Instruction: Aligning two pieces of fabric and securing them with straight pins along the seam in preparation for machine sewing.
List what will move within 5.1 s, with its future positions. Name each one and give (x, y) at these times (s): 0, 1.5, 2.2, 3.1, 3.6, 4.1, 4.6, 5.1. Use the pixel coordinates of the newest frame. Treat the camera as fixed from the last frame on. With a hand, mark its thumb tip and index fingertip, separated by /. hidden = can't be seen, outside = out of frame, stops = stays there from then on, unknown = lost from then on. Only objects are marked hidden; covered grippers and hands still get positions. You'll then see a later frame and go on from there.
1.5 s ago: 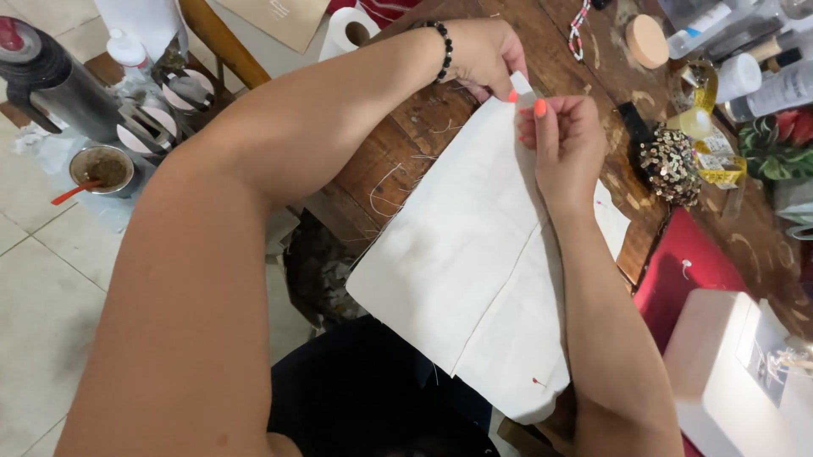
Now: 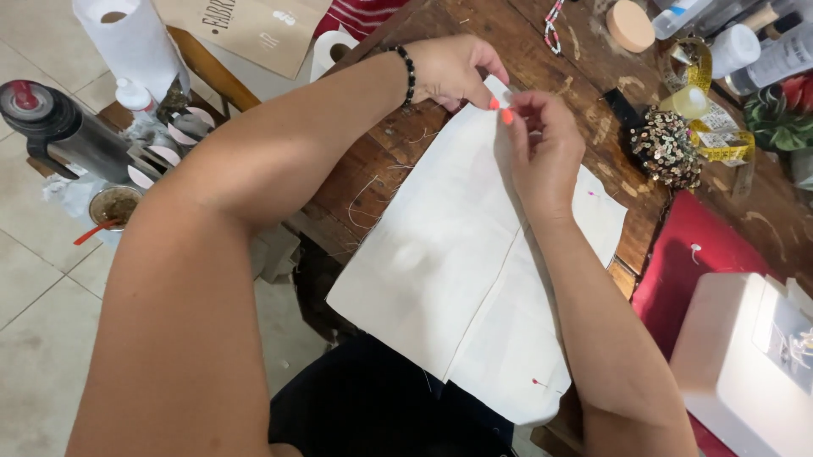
blue-headed pin: (499, 109) (481, 110) stops
left hand: (495, 106)/(506, 86) (495, 114)/(509, 78) (493, 123)/(495, 85) (414, 175)/(441, 165) (430, 183)/(452, 151) (437, 186)/(459, 146) (431, 180)/(456, 153) (429, 172)/(453, 155)
right hand: (510, 111)/(513, 103) (517, 103)/(520, 120) (600, 90)/(597, 78) (706, 147)/(689, 147) (513, 146)/(515, 151) (475, 170)/(476, 177) (456, 192)/(459, 195) (455, 186)/(459, 193)

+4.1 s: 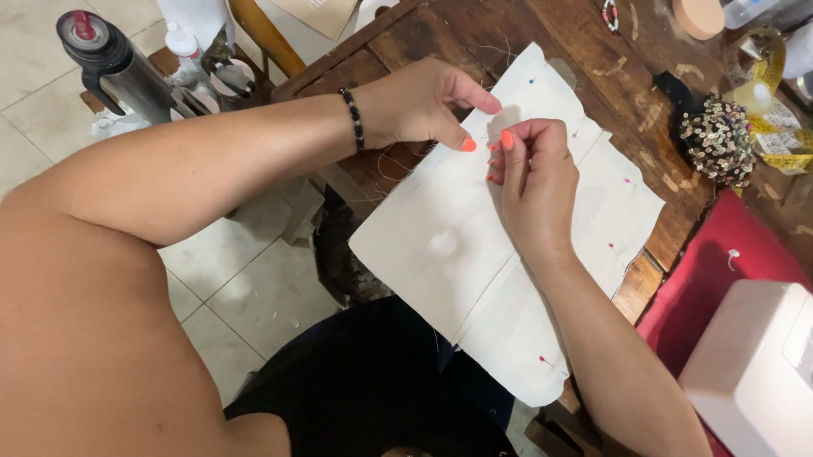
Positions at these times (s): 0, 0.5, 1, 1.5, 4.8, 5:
white fabric panels: (502, 228) (500, 230) (505, 227) (505, 237) (449, 242) (442, 254)
dark gray-headed pin: (493, 143) (485, 148) (483, 146) (482, 147) (462, 163) (462, 163)
left hand: (470, 149)/(498, 112) (466, 142)/(495, 117) (464, 134)/(491, 120) (450, 172)/(462, 113) (354, 269)/(371, 253) (362, 266)/(377, 264)
right hand: (512, 135)/(512, 143) (489, 157)/(492, 161) (488, 152)/(492, 160) (487, 161)/(492, 151) unknown

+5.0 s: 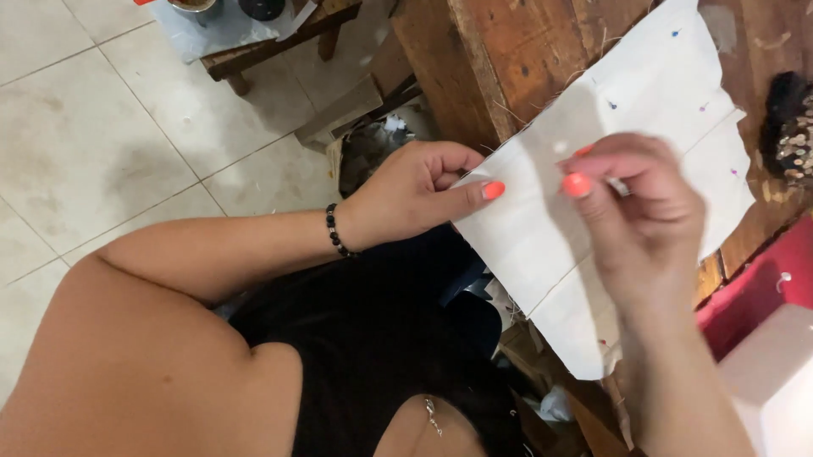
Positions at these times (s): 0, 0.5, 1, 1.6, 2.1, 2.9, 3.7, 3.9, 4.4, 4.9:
white fabric panels: (597, 203) (617, 172) (622, 168) (634, 167) (634, 196) (609, 224) (617, 214) (649, 214) (655, 189) (634, 184)
teal-headed pin: (561, 164) (509, 190) (504, 192) (506, 189) (523, 173) stops
left hand: (494, 192)/(495, 193) (496, 189)/(485, 197) (501, 206)/(473, 198) (493, 189)/(499, 191) (484, 215)/(481, 201) (479, 238)/(461, 201) (477, 238)/(486, 212) (501, 227)/(514, 202) (511, 215)/(521, 197) (496, 208)/(507, 185)
right hand: (578, 168)/(587, 166) (513, 207)/(522, 195) (509, 202)/(511, 200) (517, 194)/(526, 195) (498, 273)/(520, 222) (512, 271)/(514, 264) (651, 282)/(670, 249) outside outside unknown

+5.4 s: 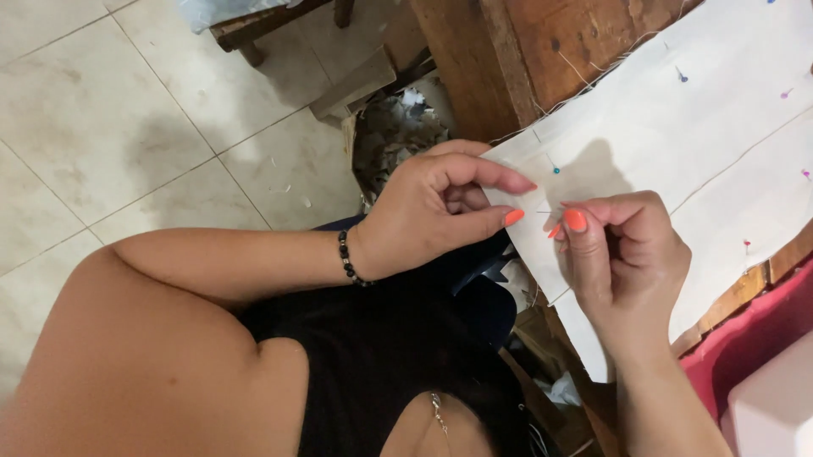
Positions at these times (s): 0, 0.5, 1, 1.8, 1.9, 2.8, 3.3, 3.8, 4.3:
white fabric panels: (667, 165) (674, 169) (677, 169) (685, 184) (687, 190) (681, 227) (654, 168) (676, 168) (645, 170)
teal-headed pin: (550, 212) (545, 206) (565, 204) (569, 203) (593, 89) stops
left hand: (518, 216)/(527, 190) (520, 215)/(532, 191) (515, 216)/(526, 188) (505, 216)/(521, 172) (506, 214)/(522, 170) (571, 284)/(560, 283) (533, 206)/(514, 218) (534, 219)/(527, 232) (530, 257)/(515, 264)
right hand: (573, 209)/(580, 222) (548, 213)/(553, 212) (570, 203)/(571, 212) (523, 271)/(565, 204) (519, 300)/(571, 225) (619, 333)/(597, 345) outside outside unknown

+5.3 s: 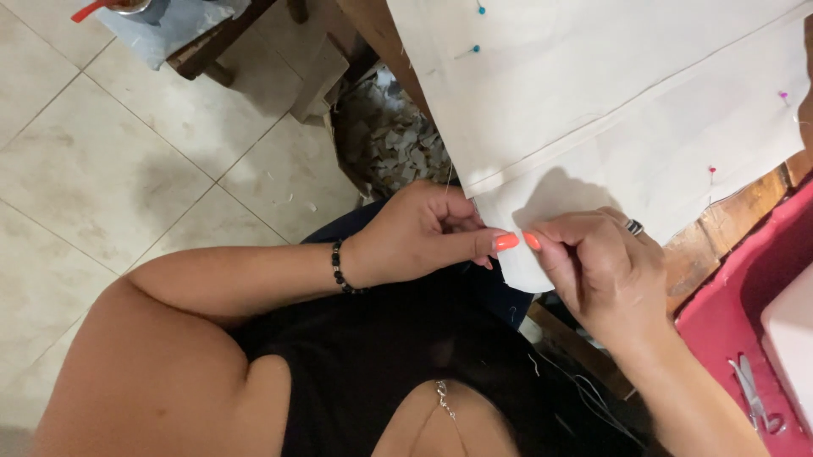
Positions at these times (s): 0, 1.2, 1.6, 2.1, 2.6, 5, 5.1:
white fabric panels: (597, 108) (620, 79) (572, 98) (578, 124) (637, 172) (691, 163) (691, 163)
white-headed pin: (522, 237) (714, 305) (675, 347) (675, 347) (675, 347) hidden hidden
left hand: (504, 249)/(509, 243) (500, 238)/(522, 221) (392, 204)/(416, 178) (406, 70)/(421, 15) (463, 34)/outside outside outside
right hand: (532, 240)/(557, 232) (550, 234)/(558, 235) (607, 300)/(649, 237) (583, 273)/(670, 235) (727, 323)/(752, 327) outside outside

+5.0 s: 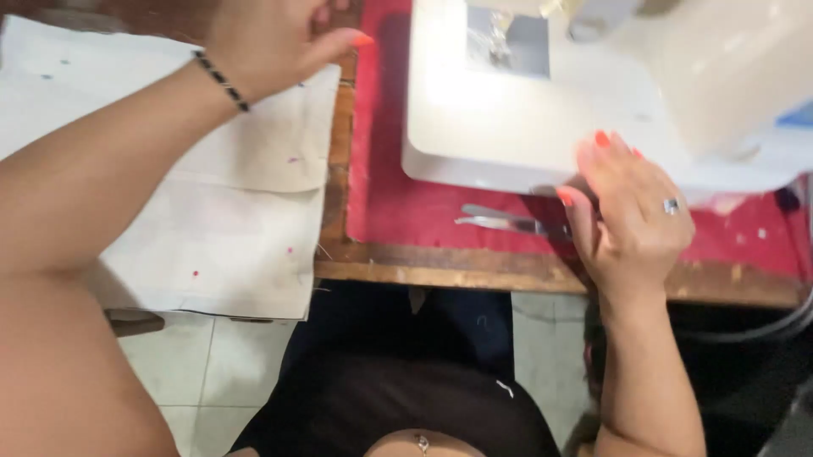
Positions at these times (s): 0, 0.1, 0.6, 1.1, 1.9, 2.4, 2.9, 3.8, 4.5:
white fabric panels: (178, 184) (178, 184) (178, 184) (178, 184) (178, 184) (178, 184) (159, 186) (257, 229) (314, 227)
left hand: (361, 41)/(325, 16) (395, 4)/outside (345, 6)/(365, 28) (472, 134)/(410, 138) (497, 171)/(459, 170) (491, 146)/(525, 84) (320, 74)/(287, 46) (454, 68)/(443, 58) (496, 150)/(497, 88)
right hand: (565, 188)/(582, 153) (561, 185)/(575, 156) (585, 160)/(586, 148) (462, 182)/(464, 147) (517, 142)/(494, 126) (571, 96)/(568, 91) (509, 152)/(531, 123) (365, 281)/(348, 278) (443, 247)/(437, 241)

